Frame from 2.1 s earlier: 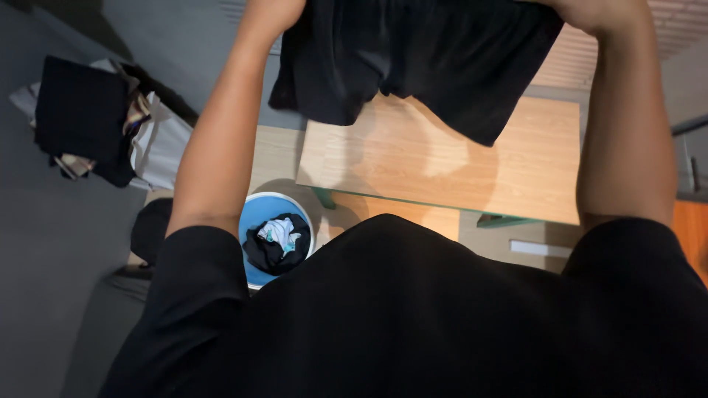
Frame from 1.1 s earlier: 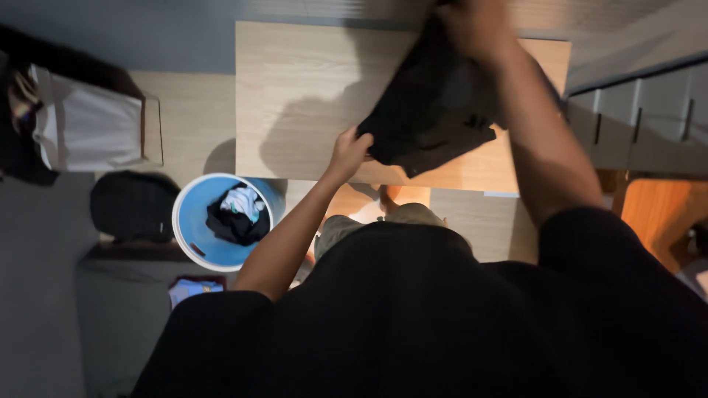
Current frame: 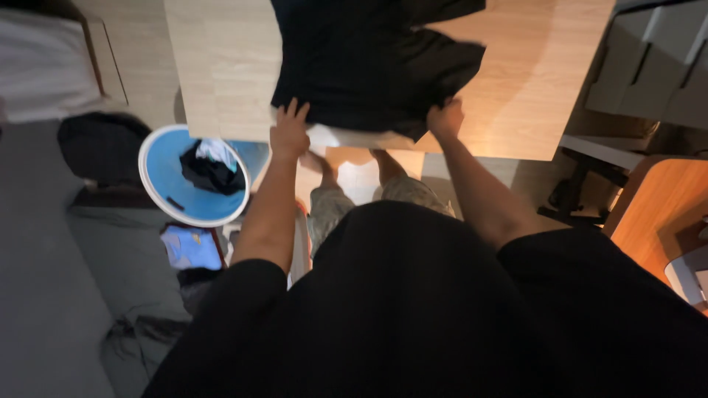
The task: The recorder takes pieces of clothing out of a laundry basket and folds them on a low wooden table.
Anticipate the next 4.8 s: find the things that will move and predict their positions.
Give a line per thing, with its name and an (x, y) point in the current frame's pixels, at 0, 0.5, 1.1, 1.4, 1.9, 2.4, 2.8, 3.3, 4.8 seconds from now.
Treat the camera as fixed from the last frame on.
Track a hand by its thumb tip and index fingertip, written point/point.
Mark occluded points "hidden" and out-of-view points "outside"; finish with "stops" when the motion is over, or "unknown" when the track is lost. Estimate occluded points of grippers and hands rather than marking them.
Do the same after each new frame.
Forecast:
black shorts with red print: (371, 50) (375, 59) (378, 85) (375, 100) (375, 91) (381, 81) (378, 85) (380, 89) (375, 76)
left hand: (302, 135)/(309, 105) (308, 129)/(314, 110) (305, 128)/(308, 110) (307, 125)/(309, 106) (307, 124)/(307, 105) (304, 126)/(306, 106) (306, 124)/(307, 108) (308, 125)/(311, 109) (344, 79)/(340, 53)
right hand: (437, 107)/(448, 100) (441, 110)/(462, 104) (451, 109)/(459, 106) (454, 105)/(462, 101) (453, 106)/(461, 103) (451, 109)/(459, 106) (450, 110)/(458, 107) (451, 113)/(459, 110) (409, 81)/(424, 54)

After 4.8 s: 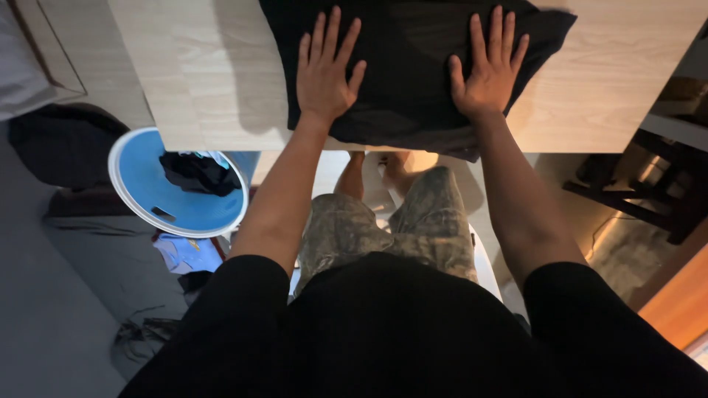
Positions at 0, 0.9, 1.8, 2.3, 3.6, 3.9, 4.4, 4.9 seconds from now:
black shorts with red print: (407, 55) (415, 67) (424, 39) (417, 54) (427, 55) (422, 53) (425, 57) (426, 60)
left hand: (363, 62)/(358, 24) (364, 63)/(359, 23) (390, 59)/(383, 18) (367, 53)/(356, 16) (357, 88)/(347, 55) (364, 86)/(342, 53) (383, 109)/(349, 71) (381, 108)/(348, 71)
right hand: (453, 60)/(477, 18) (457, 61)/(480, 22) (524, 32)/outside (478, 54)/(493, 13) (494, 130)/(523, 107) (518, 118)/(533, 104) (529, 136)/(527, 132) (537, 149)/(549, 130)

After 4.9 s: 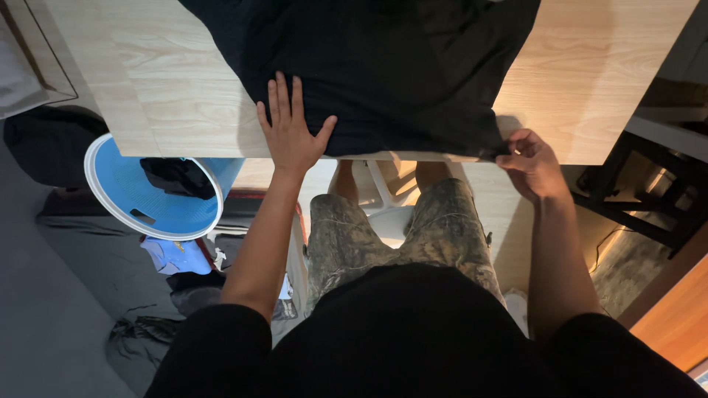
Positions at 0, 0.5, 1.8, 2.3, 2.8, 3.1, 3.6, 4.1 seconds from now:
black shorts with red print: (376, 64) (374, 60) (373, 56) (373, 59) (358, 21) (359, 26) (366, 35) (367, 46)
left hand: (332, 114)/(293, 76) (333, 127)/(298, 82) (351, 95)/(343, 59) (281, 93)/(266, 59) (308, 154)/(294, 125) (309, 169)/(288, 130) (300, 160)/(293, 132) (293, 156)/(291, 135)
right hand: (499, 159)/(511, 138) (511, 56)/(522, 56) (409, 86)/(422, 46) (480, 67)/(502, 30) (433, 149)/(443, 109) (444, 158)/(471, 113) (451, 167)/(481, 117) (459, 160)/(469, 127)

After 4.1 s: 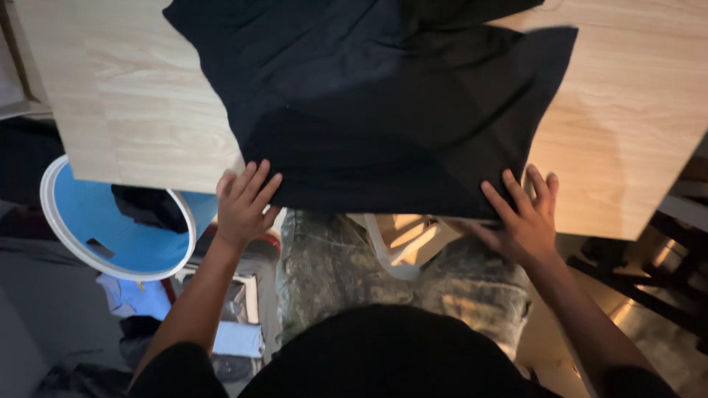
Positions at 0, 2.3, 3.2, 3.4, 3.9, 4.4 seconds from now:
black shorts with red print: (376, 88) (363, 56) (380, 154) (380, 141) (375, 159) (368, 148)
left hand: (279, 199)/(280, 176) (189, 94)/(172, 87) (252, 131)/(195, 103) (243, 116)/(226, 106) (250, 137)/(237, 132) (324, 173)/(282, 114)
right hand: (471, 222)/(485, 186) outside (533, 123)/(557, 103) (515, 82)/(531, 62) (502, 94)/(517, 77) (414, 153)/(440, 116)

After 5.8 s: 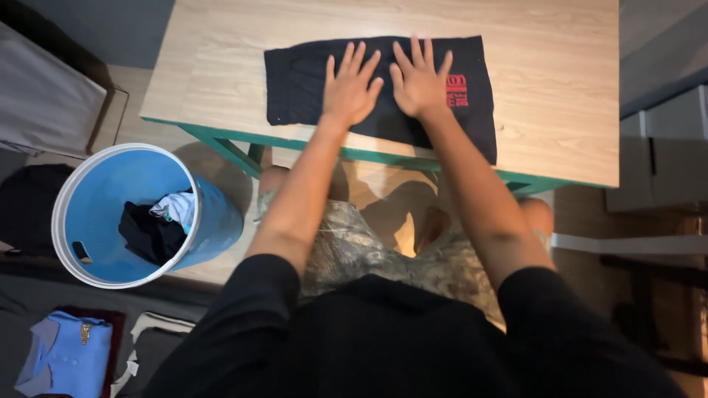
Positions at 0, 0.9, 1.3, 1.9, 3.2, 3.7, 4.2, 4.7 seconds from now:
black shorts with red print: (382, 91) (370, 92) (368, 88) (368, 88) (373, 72) (336, 53) (412, 92) (411, 84)
left hand: (379, 82)/(374, 54) (316, 59)/(297, 36) (314, 59)/(296, 35) (313, 55)/(294, 33) (272, 79)/(281, 34) (337, 10)/outside (356, 110)/(347, 78) (362, 114)/(347, 71)
right hand: (397, 70)/(403, 45) (357, 71)/(362, 40) (430, 68)/(436, 47) (388, 88)/(393, 61) (311, 55)/(302, 34) (465, 3)/outside (522, 90)/(519, 95) (517, 66)/(535, 56)

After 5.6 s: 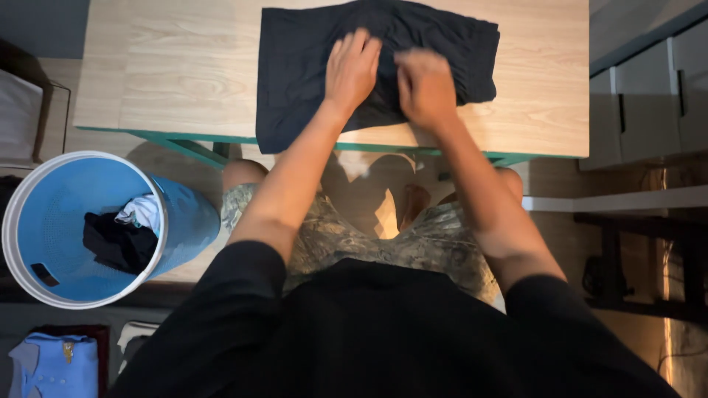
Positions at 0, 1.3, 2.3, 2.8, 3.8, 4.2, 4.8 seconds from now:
black shorts with red print: (371, 69) (378, 64) (370, 65) (358, 60) (371, 65) (368, 59) (357, 55)
right hand: (398, 75)/(395, 60) (363, 84)/(370, 40) (283, 109)/(283, 105) (302, 104)/(297, 98) (420, 64)/(441, 24) (419, 65)/(441, 24) (403, 68)/(436, 30)

